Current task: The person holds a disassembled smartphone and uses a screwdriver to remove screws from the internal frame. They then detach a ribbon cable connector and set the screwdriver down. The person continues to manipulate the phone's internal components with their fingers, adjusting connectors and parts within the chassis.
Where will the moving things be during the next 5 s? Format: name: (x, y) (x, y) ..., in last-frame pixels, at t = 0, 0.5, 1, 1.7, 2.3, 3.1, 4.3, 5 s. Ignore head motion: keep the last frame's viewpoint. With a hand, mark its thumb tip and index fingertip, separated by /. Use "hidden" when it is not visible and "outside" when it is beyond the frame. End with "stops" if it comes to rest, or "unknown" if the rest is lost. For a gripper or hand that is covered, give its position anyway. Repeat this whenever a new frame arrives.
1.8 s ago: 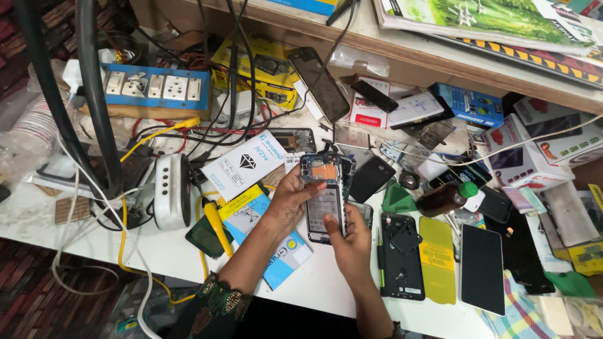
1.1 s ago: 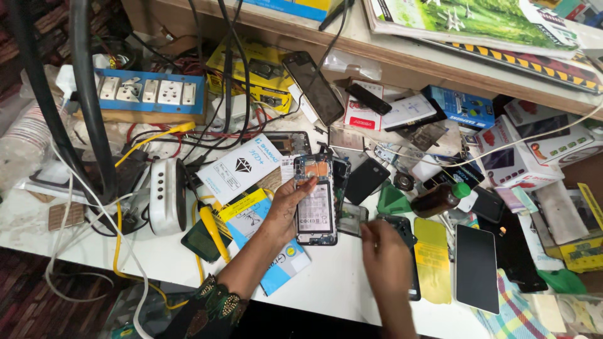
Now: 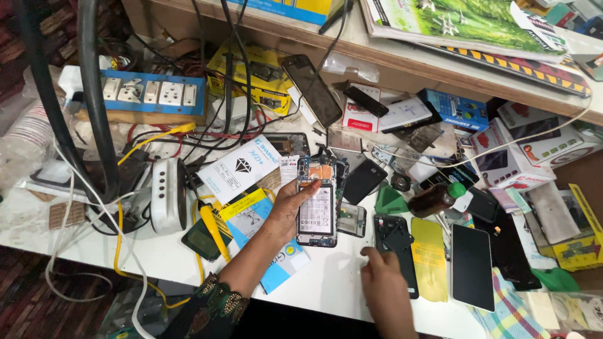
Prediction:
disassembled smartphone with exposed battery: (317, 202) (320, 206) (322, 207) (325, 212) stops
green and black screwdriver: (386, 232) (404, 218) (374, 205) (379, 216) stops
left hand: (317, 184)/(321, 183) (322, 188)/(325, 187) (323, 193)/(328, 188) (327, 200)/(331, 192) stops
right hand: (368, 266)/(366, 251) (405, 210)/(392, 196) (354, 201)/(354, 196) (355, 207)/(356, 201) (353, 211)/(356, 203) (354, 211)/(355, 204) (352, 208)/(352, 202) (351, 207)/(352, 201)

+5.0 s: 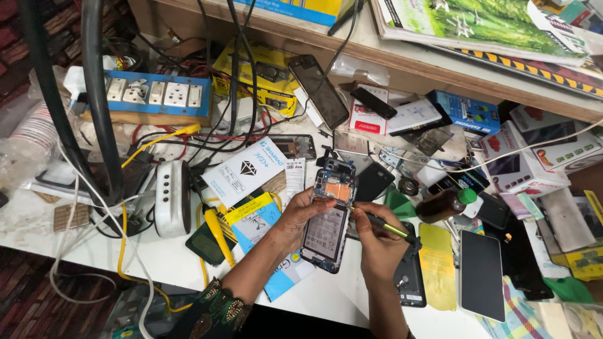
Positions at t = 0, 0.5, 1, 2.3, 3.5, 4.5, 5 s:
green and black screwdriver: (386, 226) (391, 225) (389, 220) (394, 213) (424, 296) (479, 302) (397, 299)
right hand: (358, 214)/(360, 207) (359, 214)/(360, 208) (359, 214)/(359, 209) (370, 207)/(370, 201) (360, 251)/(362, 236) (406, 237)/(402, 221) (374, 272)/(363, 242)

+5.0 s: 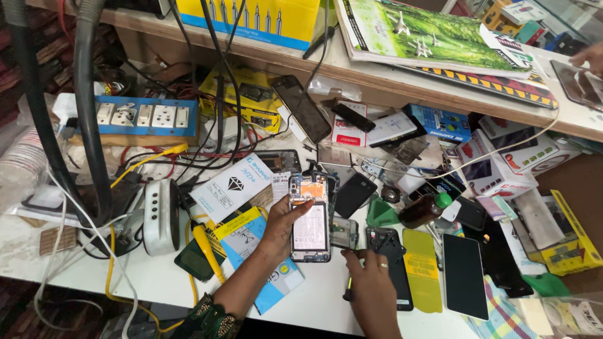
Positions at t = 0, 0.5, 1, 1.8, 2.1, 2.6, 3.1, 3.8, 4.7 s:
green and black screwdriver: (352, 278) (349, 272) (339, 263) stops
left hand: (311, 204)/(313, 197) (309, 204)/(311, 198) (304, 199)/(305, 191) (308, 200)/(309, 193) (308, 202)/(317, 197) (294, 193)/(322, 202) (318, 218)/(329, 208) (314, 228)/(326, 210) (317, 228)/(328, 213)
right hand: (358, 277)/(346, 249) (361, 270)/(357, 247) (362, 272)/(355, 243) (313, 225)/(326, 206) (322, 228)/(334, 207) (327, 231)/(339, 209) (432, 249)/(413, 234) (330, 201)/(329, 185) (328, 200)/(324, 187)

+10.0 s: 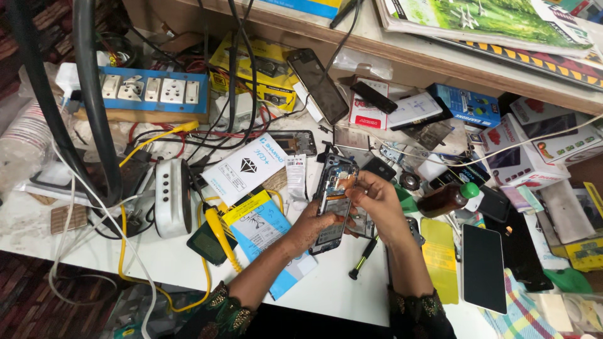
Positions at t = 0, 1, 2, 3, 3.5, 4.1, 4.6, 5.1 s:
left hand: (336, 218)/(348, 200) (338, 221)/(349, 206) (338, 220)/(346, 202) (338, 218)/(347, 204) (338, 218)/(348, 204) (338, 220)/(349, 208) (339, 219)/(346, 204) (342, 207)/(350, 205)
right hand: (349, 193)/(344, 186) (352, 198)/(347, 166) stops

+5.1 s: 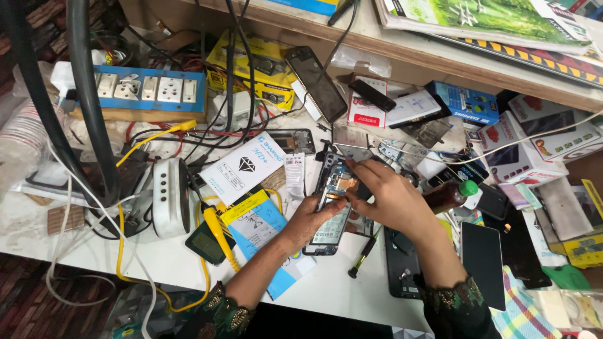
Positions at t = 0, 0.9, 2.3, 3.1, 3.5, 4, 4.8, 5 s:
disassembled smartphone with exposed battery: (331, 207) (330, 213) (310, 195) (323, 202) (325, 204) stops
green and black screwdriver: (363, 255) (363, 255) (363, 255) (397, 212) (388, 207) (382, 191) (380, 170) (378, 170)
left hand: (341, 204)/(349, 202) (338, 201)/(346, 204) (305, 172)/(322, 179) (322, 181)/(336, 190) (326, 184)/(341, 190) (329, 186)/(340, 191) (333, 188)/(343, 195) (333, 188)/(343, 195)
right hand: (351, 199)/(347, 163) (352, 202)/(345, 167) (361, 226)/(364, 222) (405, 218)/(416, 215) (392, 212)/(407, 208) (388, 192)/(395, 183) (388, 169)/(390, 156) (388, 170)/(388, 157)

